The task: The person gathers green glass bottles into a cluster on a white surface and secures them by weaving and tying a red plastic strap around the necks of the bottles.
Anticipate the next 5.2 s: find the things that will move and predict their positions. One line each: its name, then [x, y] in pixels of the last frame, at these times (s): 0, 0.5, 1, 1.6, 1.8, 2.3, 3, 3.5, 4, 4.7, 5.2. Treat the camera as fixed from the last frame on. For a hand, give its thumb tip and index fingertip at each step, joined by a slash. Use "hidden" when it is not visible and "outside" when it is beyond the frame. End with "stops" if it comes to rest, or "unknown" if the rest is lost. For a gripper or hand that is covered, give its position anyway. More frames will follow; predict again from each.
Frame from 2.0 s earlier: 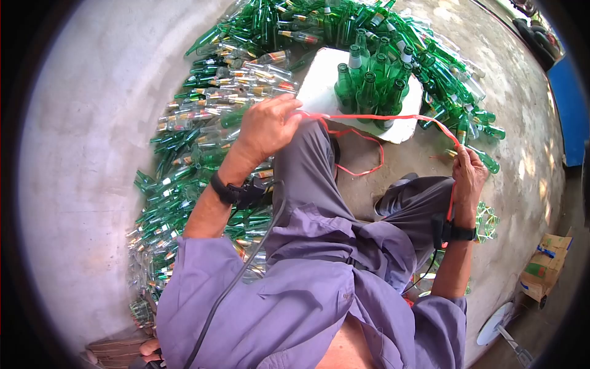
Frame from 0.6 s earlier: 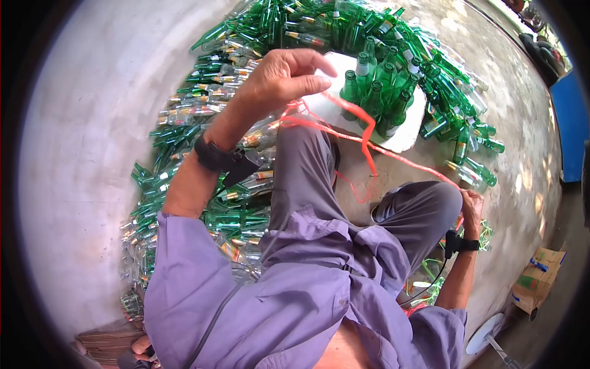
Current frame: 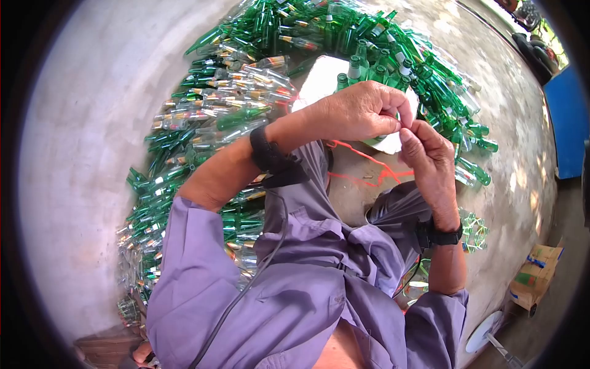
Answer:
red plastic strap: [383, 168] [384, 120] [363, 148] [368, 119] [363, 112] [365, 101] [387, 50] [375, 149] [371, 153] [355, 140] [352, 136]
left hand: [397, 129]/[407, 125] [302, 102]/[300, 110] [345, 131]/[354, 91] [310, 110]/[306, 120] [299, 100]/[296, 110] [292, 83]/[289, 90] [326, 51]/[324, 57] [323, 100]/[323, 103] [323, 141]/[320, 143] [339, 138]/[337, 141] [346, 132]/[340, 141]
right hand: [402, 134]/[395, 131] [477, 145]/[470, 151] [393, 145]/[394, 158] [430, 130]/[429, 139] [434, 126]/[434, 137] [443, 127]/[443, 133] [432, 82]/[429, 88] [406, 108]/[403, 110] [398, 118]/[395, 124] [368, 148]/[364, 153] [340, 143]/[337, 145]

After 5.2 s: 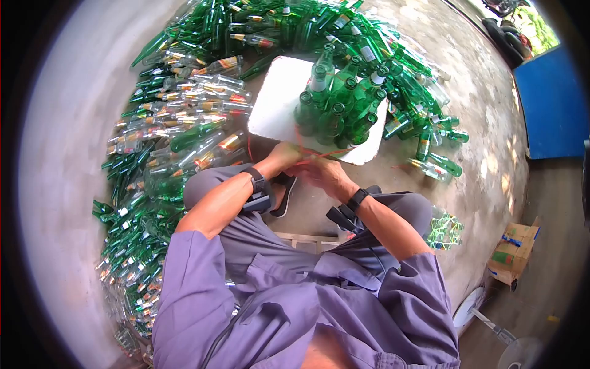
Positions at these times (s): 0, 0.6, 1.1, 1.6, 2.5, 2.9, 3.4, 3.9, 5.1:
red plastic strap: [318, 157] [311, 150] [307, 149] [314, 147] [315, 147] [308, 144] [304, 145] [297, 136] [305, 140]
left hand: [310, 153]/[305, 162] [306, 153]/[306, 162] [301, 148]/[291, 158] [299, 140]/[296, 140] [301, 142]/[296, 137] [301, 139]/[300, 138] [300, 142]/[300, 140] [297, 141]/[299, 139] [297, 137]/[294, 143]
right hand: [306, 166]/[302, 167] [302, 153]/[297, 157] [298, 151]/[296, 153] [298, 157]/[295, 159] [297, 168]/[299, 170] [299, 162]/[303, 170] [295, 162]/[296, 168] [300, 141]/[295, 150] [298, 156]/[295, 142]

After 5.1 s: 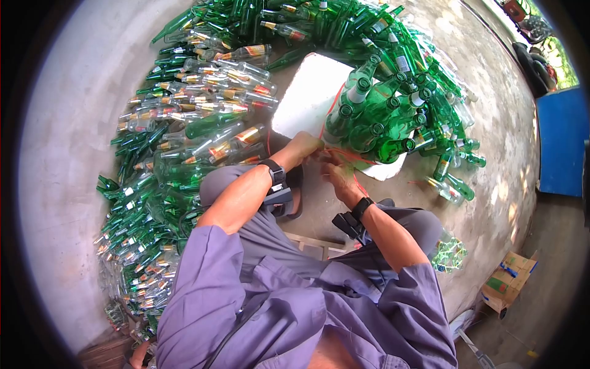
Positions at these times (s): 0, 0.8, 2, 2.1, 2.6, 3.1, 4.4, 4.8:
red plastic strap: [332, 149] [327, 142] [329, 144] [329, 143] [329, 143] [325, 138] [323, 136] [323, 120]
left hand: [324, 145]/[319, 151] [316, 117]/[312, 117] [317, 114]/[318, 113] [316, 119]/[320, 119] [318, 128]/[314, 136] [319, 129]/[318, 135] [316, 130]/[320, 133] [318, 140]/[321, 139]
right hand: [323, 165]/[321, 149] [326, 144]/[320, 150] [328, 159]/[327, 165] [329, 156]/[328, 163] [328, 153]/[324, 157] [330, 160]/[330, 157] [332, 168]/[333, 169] [308, 155]/[316, 155]

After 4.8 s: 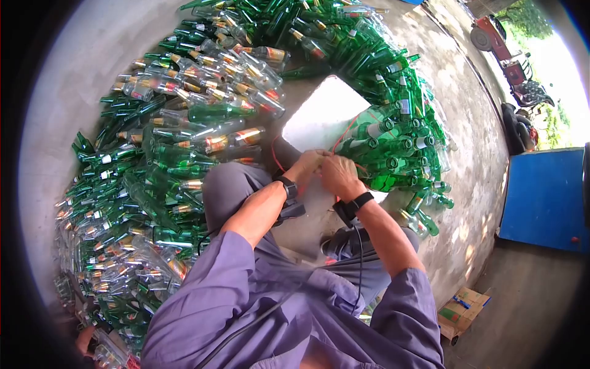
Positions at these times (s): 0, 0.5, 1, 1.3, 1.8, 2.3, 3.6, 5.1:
red plastic strap: [339, 142] [347, 133] [332, 156] stops
left hand: [330, 158]/[332, 158] [327, 160]/[324, 167] [330, 150]/[332, 158] [331, 152]/[334, 158] [329, 155]/[332, 159] [329, 150]/[329, 155] [332, 155]/[334, 157] [334, 158]/[334, 158]
right hand: [320, 169]/[326, 172] [316, 151]/[316, 148] [336, 172]/[333, 170] [337, 163]/[334, 161] stops

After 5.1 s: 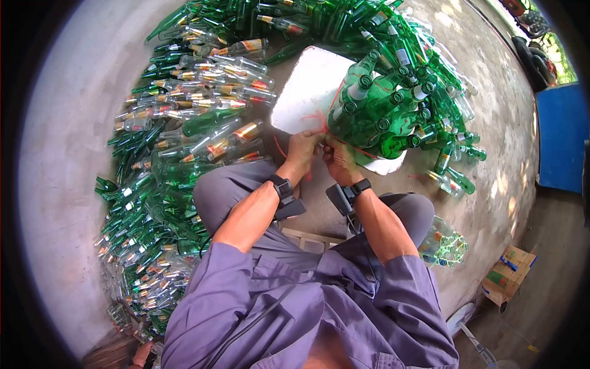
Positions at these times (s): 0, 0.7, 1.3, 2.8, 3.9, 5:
left hand: [324, 134]/[326, 133] [318, 129]/[322, 132] [322, 131]/[324, 135] [322, 138]/[328, 137] [316, 124]/[317, 120] [312, 120]/[313, 117]
right hand: [325, 137]/[330, 135] [325, 137]/[327, 133] [327, 140]/[325, 139] [327, 136]/[327, 143] [337, 138]/[337, 142] [341, 141]/[345, 141]

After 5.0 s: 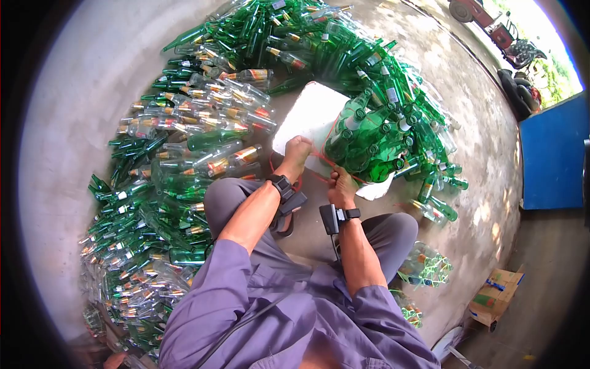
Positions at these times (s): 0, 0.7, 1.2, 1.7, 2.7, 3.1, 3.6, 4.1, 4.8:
red plastic strap: [323, 158] [337, 170] [287, 162] [289, 159] [288, 158] [290, 157] [291, 156] [291, 160] [343, 173]
left hand: [311, 146]/[312, 143] [329, 156]/[322, 146] [340, 154]/[333, 136] [351, 142]/[343, 131] [349, 145]/[343, 133] [349, 146]/[344, 130] [348, 146]/[343, 130] [346, 148]/[341, 134] [347, 147]/[342, 135]
right hand: [335, 166]/[339, 167] [359, 163]/[353, 166] [353, 117]/[367, 120] [346, 113]/[356, 125] [340, 108]/[353, 114] [337, 107]/[351, 114] [333, 113]/[347, 114] [335, 115]/[349, 117] [396, 133]/[411, 138]

